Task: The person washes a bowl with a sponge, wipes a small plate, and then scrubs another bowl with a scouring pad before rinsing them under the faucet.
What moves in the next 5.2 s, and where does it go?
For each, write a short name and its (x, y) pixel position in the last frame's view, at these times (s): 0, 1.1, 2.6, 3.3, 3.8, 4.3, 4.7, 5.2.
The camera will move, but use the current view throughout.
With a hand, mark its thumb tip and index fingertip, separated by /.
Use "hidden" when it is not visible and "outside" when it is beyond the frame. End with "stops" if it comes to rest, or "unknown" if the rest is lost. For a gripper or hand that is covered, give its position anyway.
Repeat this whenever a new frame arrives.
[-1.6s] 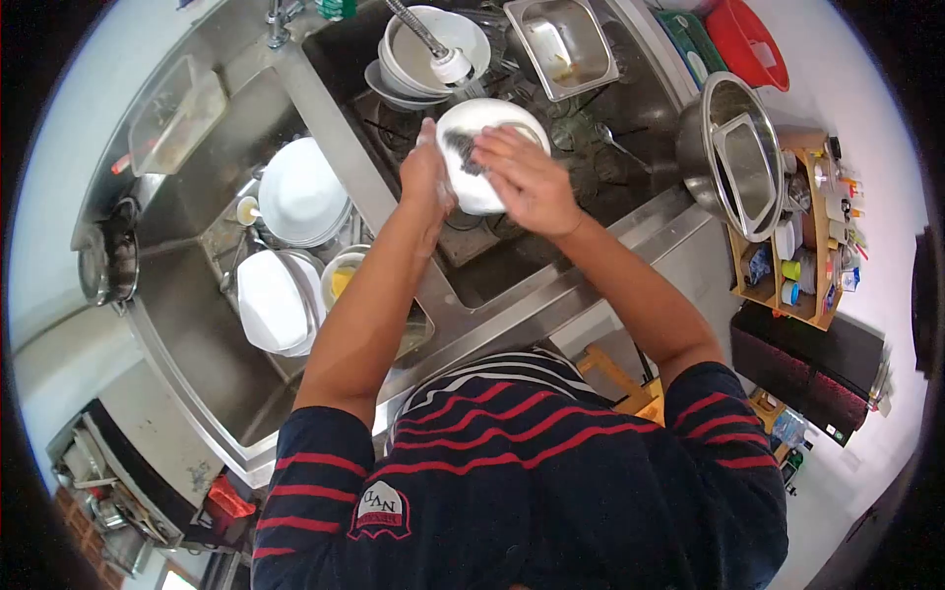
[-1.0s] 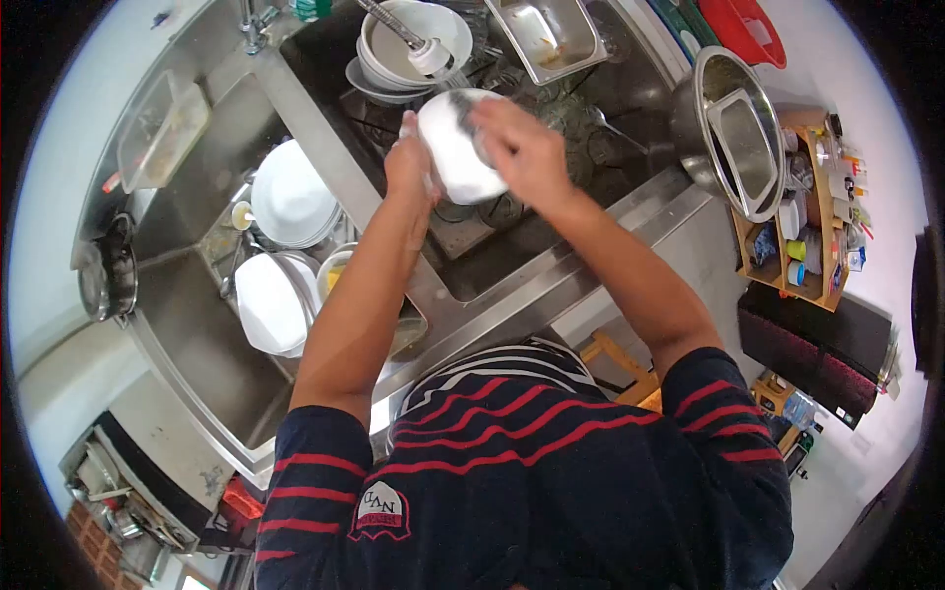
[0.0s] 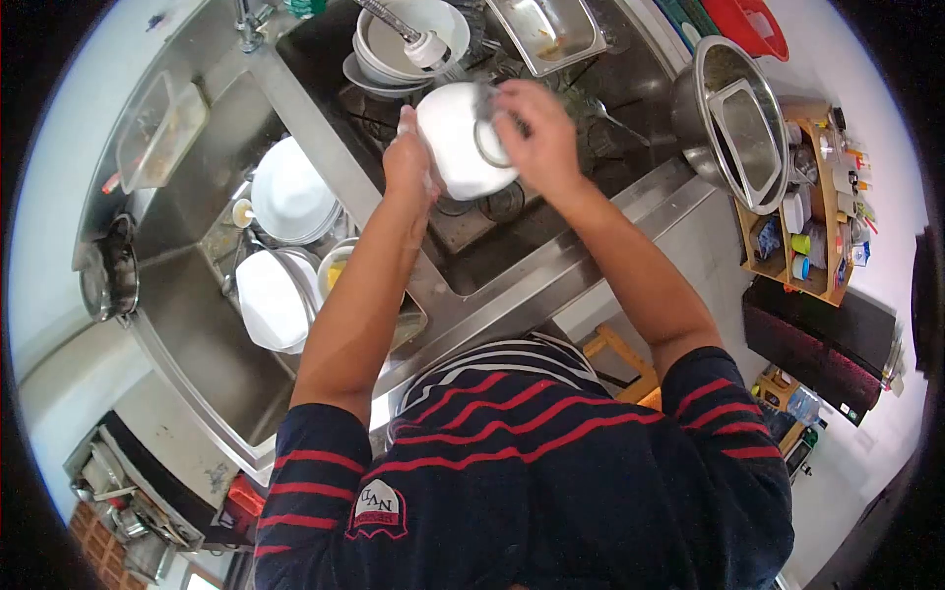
white ceramic bowl: (467, 140) (463, 133) (467, 146) (472, 144) (466, 144) (469, 147) (495, 189) (499, 195)
gray steel scouring pad: (489, 103) (520, 126) (146, 129) stops
flexible faucet with white spray head: (424, 47) (424, 47) hidden (405, 89) (409, 95) (414, 86) (382, 105) (382, 105)
left hand: (403, 102)/(437, 112) (397, 102)/(428, 109) (411, 117)/(441, 133) (409, 122)/(429, 133) (396, 114)/(432, 126) (400, 119)/(430, 127) (423, 157)/(456, 170) (425, 163)/(463, 186)
right hand: (499, 118)/(498, 104) (520, 141)/(519, 128) (190, 43)/(181, 17) (344, 45)/(342, 41) (348, 44)/(350, 38) (363, 63)/(368, 54) (405, 43)/(375, 83) (421, 98)/(425, 110)

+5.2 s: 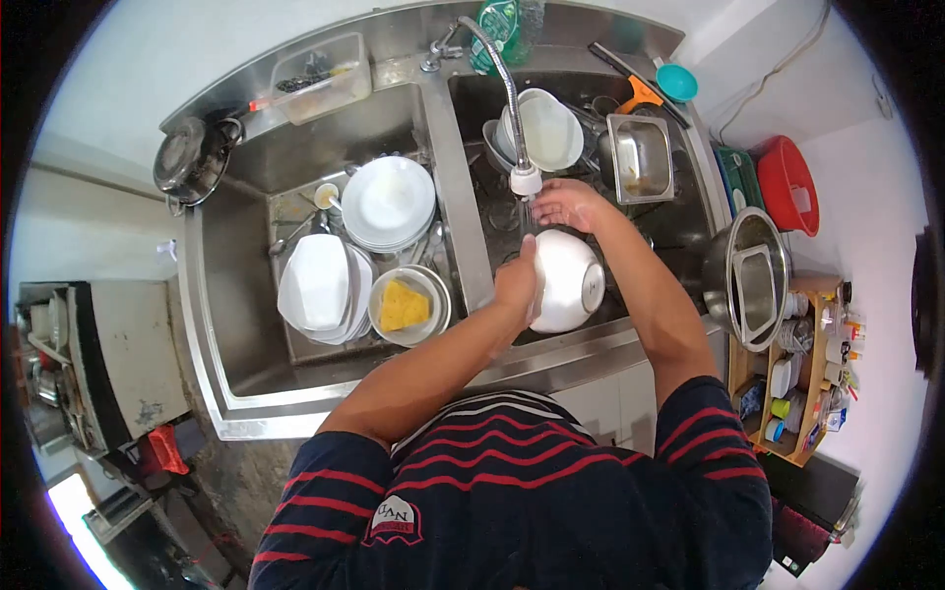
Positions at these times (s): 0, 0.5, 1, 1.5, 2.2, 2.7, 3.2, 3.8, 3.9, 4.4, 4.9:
white ceramic bowl: (564, 280) (560, 280) (501, 289) (396, 303) (293, 292) (313, 263) (303, 265) (348, 284) (336, 298) (310, 262) (310, 253)
yellow sponge: (403, 305) (403, 305) (403, 305) (399, 308) (393, 312) (324, 237) (289, 285) (343, 226) (304, 287) (304, 268) (293, 299)
left hand: (525, 233)/(538, 264) (515, 233)/(544, 258) (451, 250)/(488, 264) (332, 284)/(369, 286) (242, 290)/(264, 279) (263, 248)/(293, 253) (261, 252)/(295, 275) (297, 247)/(318, 280) (285, 252)/(313, 272) (258, 248)/(284, 239) (260, 246)/(288, 248)
right hand: (538, 184)/(535, 194) (450, 69)/(451, 71) (468, 42)/(465, 40) (472, 42)/(468, 44) (405, 309)/(385, 284) (326, 242)/(329, 209) (297, 276)/(293, 256) (335, 236)/(342, 221) (309, 285)/(303, 268) (305, 285)/(290, 268) (305, 294)/(294, 278)

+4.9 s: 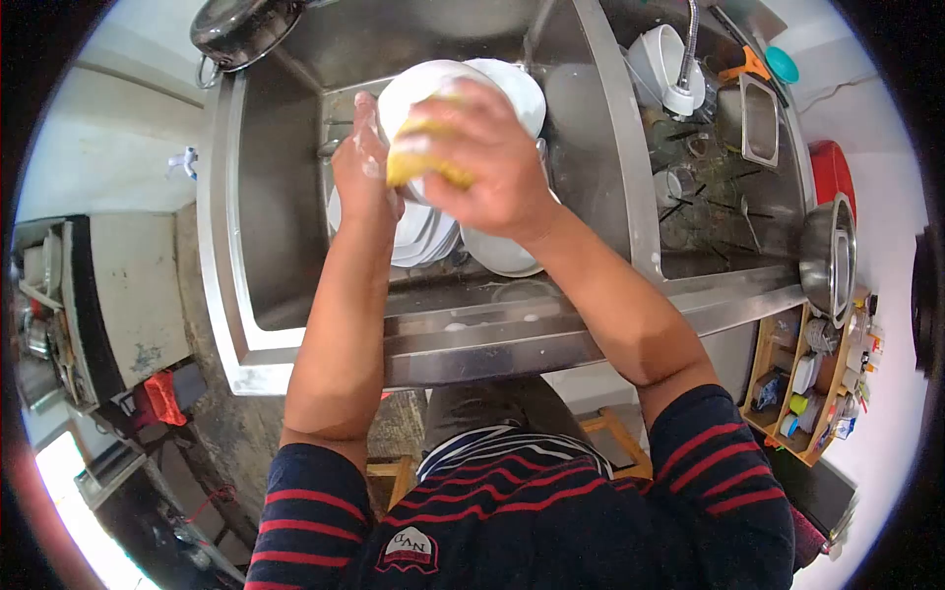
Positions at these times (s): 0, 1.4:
white ceramic bowl: (431, 118) (466, 120)
yellow sponge: (428, 156) (553, 55)
left hand: (358, 92)/(391, 110) (390, 88)/(398, 87)
right hand: (449, 152)/(438, 123) (533, 66)/(537, 48)

